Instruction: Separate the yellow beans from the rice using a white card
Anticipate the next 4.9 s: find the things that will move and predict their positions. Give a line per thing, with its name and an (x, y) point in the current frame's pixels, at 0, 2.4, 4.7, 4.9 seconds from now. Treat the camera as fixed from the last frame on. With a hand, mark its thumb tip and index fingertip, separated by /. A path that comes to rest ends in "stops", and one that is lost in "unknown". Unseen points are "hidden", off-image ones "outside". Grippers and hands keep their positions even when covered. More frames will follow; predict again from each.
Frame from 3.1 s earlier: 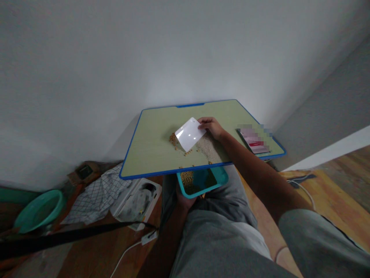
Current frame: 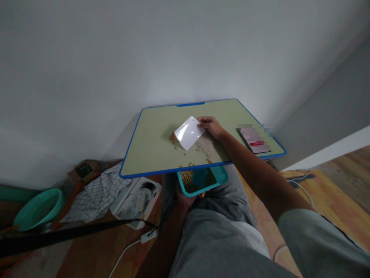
white card: (189, 133) (187, 133) (198, 119) (220, 131)
right hand: (197, 127)/(196, 124) (196, 129)/(196, 125) (208, 118)/(210, 116) (230, 133)/(232, 130)

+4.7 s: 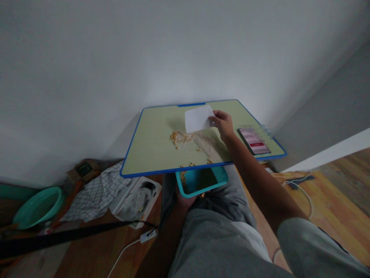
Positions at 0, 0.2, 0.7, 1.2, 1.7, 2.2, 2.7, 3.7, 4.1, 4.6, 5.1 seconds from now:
white card: (199, 119) (220, 131) (221, 145) (223, 144) (223, 144) (225, 145) (226, 147) (211, 147) (207, 150) (206, 150) (196, 152)
right hand: (209, 118)/(211, 116) (230, 134)/(233, 131) (233, 144)/(235, 142) (235, 144)/(239, 141) (234, 144)/(237, 141) (237, 144)/(240, 141) (239, 144)/(241, 142) (221, 147)/(224, 144) (218, 151)/(220, 147) (217, 151)/(219, 147) (206, 152)/(210, 150)

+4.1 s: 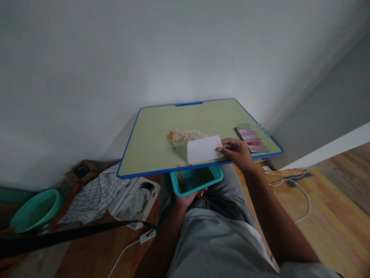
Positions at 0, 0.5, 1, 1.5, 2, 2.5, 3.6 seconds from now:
white card: (205, 150) (204, 149) (194, 152) (178, 152) (189, 144) (213, 137) (210, 141)
teal rectangular plastic container: (197, 178) (195, 178) (193, 178) (186, 179) (188, 178) (197, 179) (199, 179)
left hand: (177, 175)/(191, 169) (177, 175)/(188, 166) (175, 176)/(185, 166) (171, 174)/(182, 164) (171, 175)/(183, 165) (178, 175)/(187, 169) (178, 177)/(187, 168)
right hand: (216, 151)/(218, 146) (215, 151)/(217, 146) (204, 152)/(208, 150) (187, 155)/(191, 153) (199, 147)/(205, 145) (224, 139)/(227, 137) (220, 143)/(223, 141)

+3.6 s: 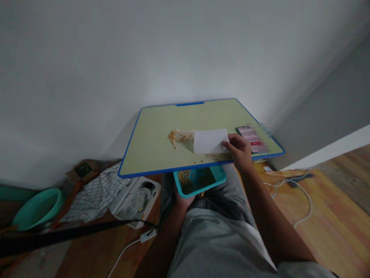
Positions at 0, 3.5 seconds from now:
white card: (211, 141) (193, 153)
right hand: (221, 143)/(224, 141) (203, 162)/(196, 153)

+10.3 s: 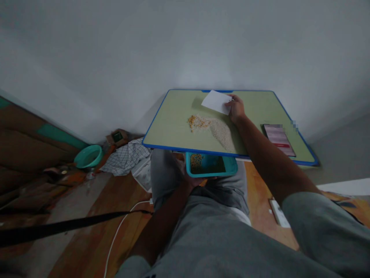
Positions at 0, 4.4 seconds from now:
white card: (217, 102) (204, 104)
right hand: (224, 102)/(226, 97) (210, 107)/(211, 101)

